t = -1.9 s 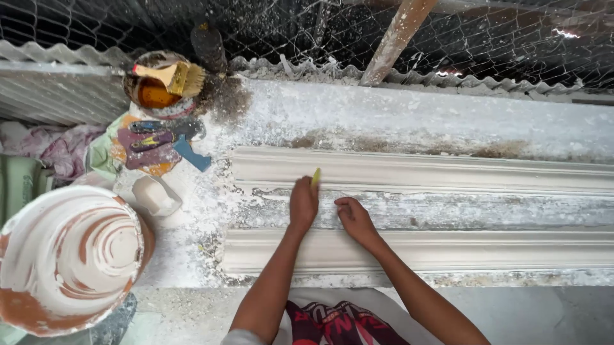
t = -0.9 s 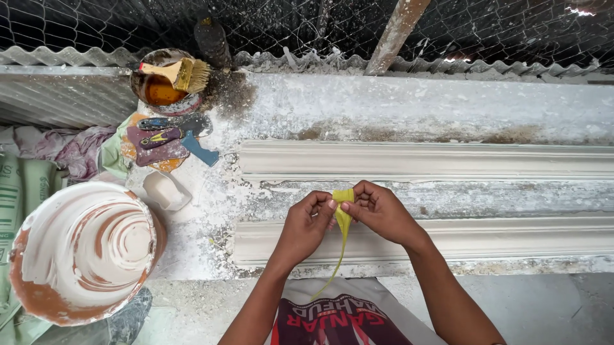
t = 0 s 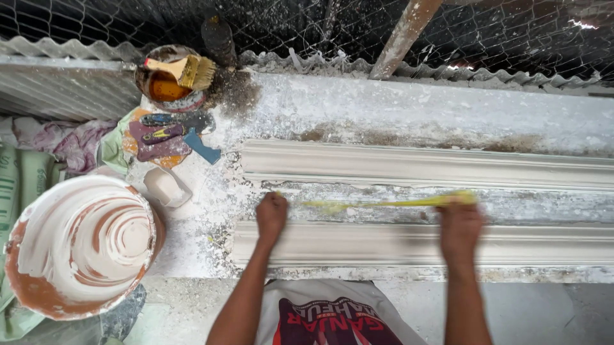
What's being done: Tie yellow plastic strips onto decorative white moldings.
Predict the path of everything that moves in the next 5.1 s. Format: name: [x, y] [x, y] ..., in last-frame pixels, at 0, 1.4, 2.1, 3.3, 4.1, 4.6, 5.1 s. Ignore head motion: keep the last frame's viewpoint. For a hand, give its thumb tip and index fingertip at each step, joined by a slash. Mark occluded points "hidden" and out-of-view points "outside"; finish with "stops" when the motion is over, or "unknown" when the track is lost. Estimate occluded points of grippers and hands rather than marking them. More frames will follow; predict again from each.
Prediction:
yellow plastic strip: [403, 203] [326, 243] [335, 247] [351, 225] [334, 219] [337, 211] [356, 210]
thin yellow plastic strand: [312, 203] [279, 194] stops
left hand: [280, 197]/[280, 201] [321, 219]/[321, 215] [328, 221]/[322, 217] [315, 209]/[318, 200] [326, 215]/[328, 215] [335, 213]/[331, 211] [304, 200]/[304, 200]
right hand: [453, 197]/[449, 199] [330, 219]/[329, 218] [330, 222]/[333, 220] [363, 209]/[357, 210] [332, 218]/[329, 205] [337, 218]/[338, 217] [385, 214]/[385, 216]

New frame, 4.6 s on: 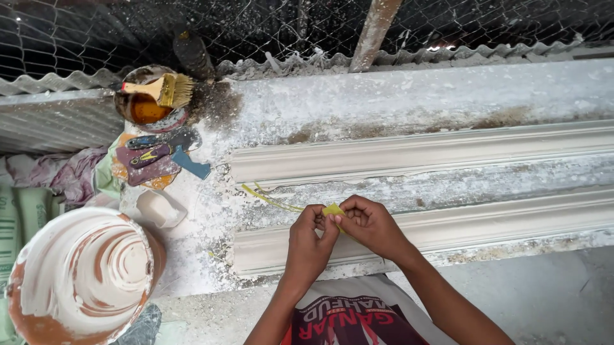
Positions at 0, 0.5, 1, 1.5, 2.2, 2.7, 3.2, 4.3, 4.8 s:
yellow plastic strip: [336, 214] [355, 209] [466, 207] [354, 223] [335, 200] [364, 211] [415, 213] [425, 178] [416, 213]
yellow plastic strip: hidden [313, 208] [285, 219] [276, 215] stops
left hand: [334, 216]/[329, 214] [303, 205]/[302, 205] [244, 199]/[228, 192] [353, 262]/[358, 250] [329, 210]/[338, 215] [353, 219]/[359, 195] [388, 215]/[392, 212] [434, 210]/[436, 202] [449, 231]/[454, 231]
right hand: [337, 220]/[337, 219] [384, 211]/[384, 212] [516, 179]/[509, 197] [371, 176]/[362, 179] [337, 200]/[316, 201] [362, 210]/[360, 218] [426, 193]/[411, 195] [422, 190]/[407, 192] [426, 236]/[420, 237]

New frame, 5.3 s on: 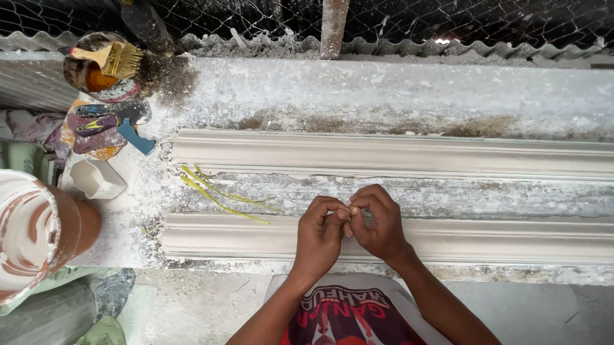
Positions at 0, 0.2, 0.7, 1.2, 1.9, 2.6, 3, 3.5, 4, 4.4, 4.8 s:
yellow plastic strip: [349, 213] [348, 217] [358, 216] [331, 215] [263, 210] [242, 219] [245, 213] [231, 223] [229, 214] [240, 214] [248, 211]
left hand: [347, 210]/[352, 214] [341, 201]/[345, 206] [353, 214]/[357, 213] [325, 222]/[329, 217] [256, 212]/[262, 214] [235, 228]/[235, 210] [220, 211]/[235, 215] [204, 228]/[209, 247] [178, 230]/[185, 235] [230, 216]/[245, 213] [214, 215]/[233, 217]
right hand: [354, 207]/[354, 207] [352, 212]/[353, 205] [361, 216]/[372, 216] [338, 209]/[335, 202] [271, 214]/[270, 209] [273, 208]/[274, 204] [257, 219]/[254, 218] [250, 219]/[252, 232] [275, 206]/[262, 207] [263, 224]/[265, 229] [285, 202]/[286, 210]

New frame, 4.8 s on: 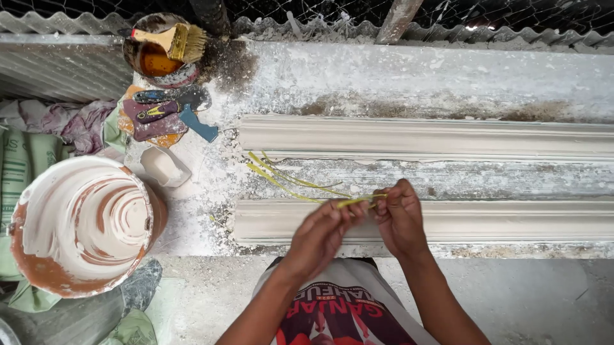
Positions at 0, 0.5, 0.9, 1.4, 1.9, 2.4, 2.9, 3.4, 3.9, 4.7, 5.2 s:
yellow plastic strip: [359, 200] [353, 202] [356, 199] [357, 201] [343, 204] [345, 200] [349, 204] [335, 205] [351, 213] [348, 199] [320, 145]
left hand: [333, 204]/[352, 206] [353, 219]/[354, 220] [330, 191]/[345, 178] [337, 203]/[341, 210] [335, 204]/[336, 200] [325, 210]/[339, 213] [351, 228]/[353, 229] [318, 197]/[314, 194] [357, 241]/[354, 240] [334, 209]/[334, 211] [307, 171]/[305, 165]
right hand: [392, 191]/[391, 199] [380, 196]/[379, 203] [390, 193]/[388, 201] [387, 185]/[383, 194] [365, 205]/[369, 210] [373, 184]/[371, 193] [368, 188]/[369, 196] [354, 210]/[358, 214] [361, 190]/[362, 199] [363, 189]/[363, 187] [346, 205]/[350, 196]

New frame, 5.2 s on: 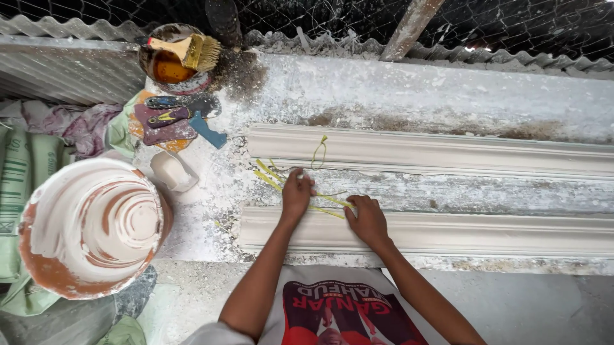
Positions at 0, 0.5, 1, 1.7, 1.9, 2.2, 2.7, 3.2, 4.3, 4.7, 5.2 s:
yellow plastic strip: [281, 179] [287, 189] [305, 198] [442, 235] [487, 210] [531, 188] [519, 169] [559, 209] [562, 193] [573, 211] [585, 225]
left hand: [308, 175]/[305, 169] [317, 202]/[319, 194] [313, 193]/[322, 190] [366, 207]/[376, 215] [396, 208]/[399, 220] [407, 200]/[412, 215] [413, 184]/[404, 172] [397, 204]/[411, 197] [429, 221]/[434, 210] [446, 234]/[447, 237] [438, 233]/[441, 233]
right hand: [346, 210]/[350, 202] [342, 202]/[343, 188] [353, 229]/[352, 225] [394, 196]/[386, 200] [403, 192]/[388, 194] [420, 186]/[396, 184] [416, 180]/[403, 184] [434, 195]/[419, 189] [417, 200]/[405, 201] [423, 226]/[416, 230] [423, 224]/[416, 224]

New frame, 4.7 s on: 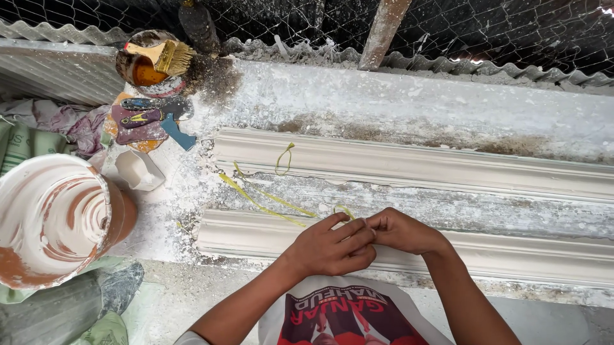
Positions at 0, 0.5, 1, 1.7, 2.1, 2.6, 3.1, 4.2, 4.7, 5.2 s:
yellow plastic strip: [344, 213] [347, 229] [356, 225] [364, 211] [355, 216] [349, 207] [342, 222] [359, 225] [334, 205] [330, 215]
left hand: [365, 246]/[364, 248] [364, 245]/[365, 245] [347, 208]/[349, 213] [363, 219]/[362, 211] [352, 218]/[353, 217] [349, 211]/[350, 213] [350, 212]/[352, 219] [347, 233]/[349, 246] [310, 202]/[315, 197] [328, 202]/[335, 192]
right hand: [363, 239]/[357, 243] [361, 236]/[355, 236] [359, 219]/[361, 211] [368, 216]/[371, 212] [359, 214]/[360, 204] [353, 215]/[353, 209] [359, 213]/[359, 211] [375, 222]/[365, 231] [360, 209]/[352, 206] [350, 230]/[356, 230]

